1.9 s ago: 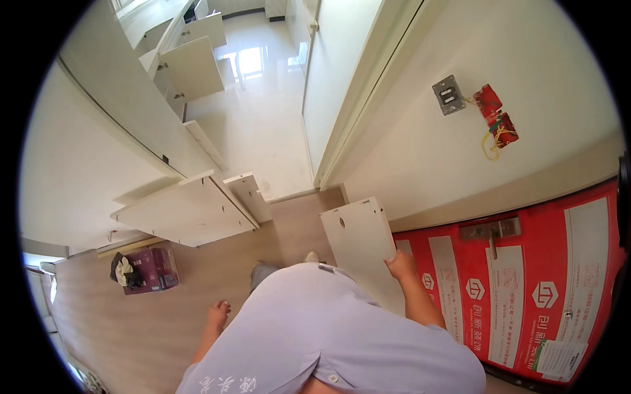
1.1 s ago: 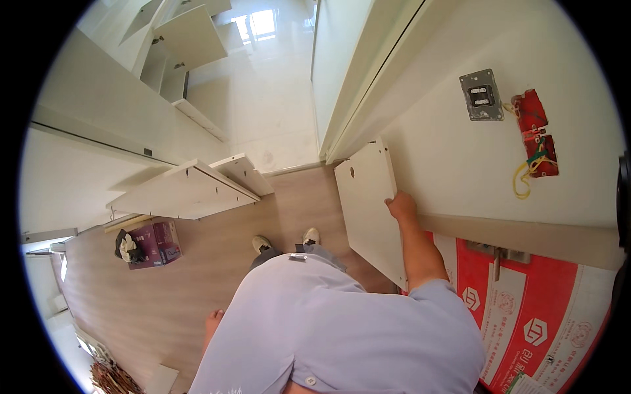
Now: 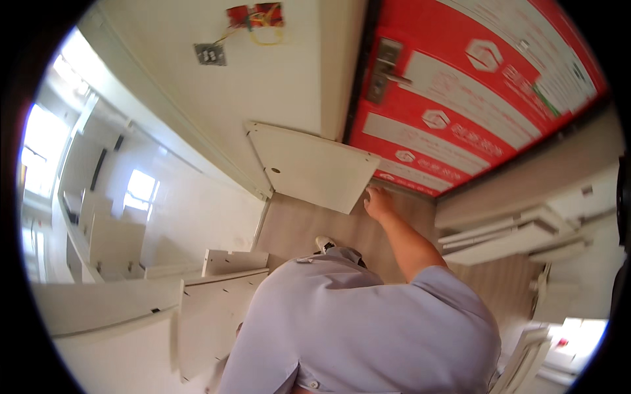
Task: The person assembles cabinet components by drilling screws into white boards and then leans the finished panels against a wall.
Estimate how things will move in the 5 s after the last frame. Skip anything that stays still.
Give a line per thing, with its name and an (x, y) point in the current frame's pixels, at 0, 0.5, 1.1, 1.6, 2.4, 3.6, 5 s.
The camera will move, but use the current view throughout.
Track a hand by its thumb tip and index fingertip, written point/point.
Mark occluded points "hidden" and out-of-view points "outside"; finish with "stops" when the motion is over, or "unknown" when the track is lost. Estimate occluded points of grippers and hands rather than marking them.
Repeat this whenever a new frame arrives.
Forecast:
left hand: (249, 321)/(250, 321) (263, 314)/(261, 313) (387, 319)/(383, 313) (458, 333)/(456, 330) (519, 372)/(524, 370) outside outside
right hand: (367, 202)/(370, 191) (394, 352)/(393, 347) outside outside outside outside outside

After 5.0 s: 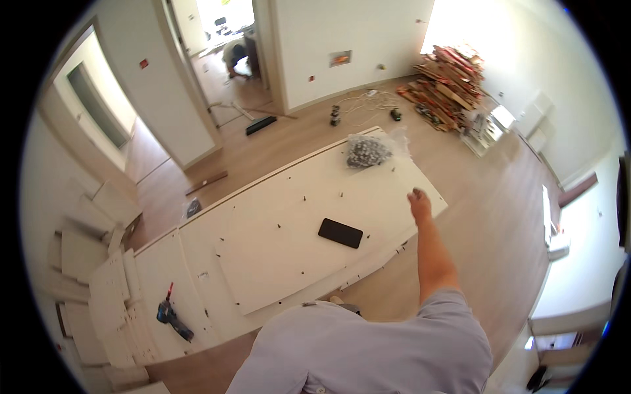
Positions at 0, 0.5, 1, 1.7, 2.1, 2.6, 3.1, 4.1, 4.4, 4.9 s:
clear plastic bag of screws: (370, 151) (366, 149) (337, 131) (192, 256) (168, 271) (200, 264) stops
handful of screws: hidden hidden hidden hidden hidden hidden hidden (204, 291) (201, 301) (189, 330)
left hand: (254, 351)/(253, 347) (282, 389)/(281, 389) outside (260, 389)/(262, 389) (220, 392)/(223, 391) (226, 387)/(228, 387) (223, 392)/(227, 392) (211, 380)/(214, 380) (193, 355)/(197, 352) (180, 315)/(188, 316)
right hand: (407, 196)/(413, 192) (384, 141)/(392, 137) (342, 99)/(344, 106) (204, 201)/(202, 204) (170, 242)/(172, 244) (208, 293)/(207, 280) (202, 282)/(197, 275) (198, 287)/(198, 282) (195, 299)/(197, 293) (192, 332)/(188, 325)

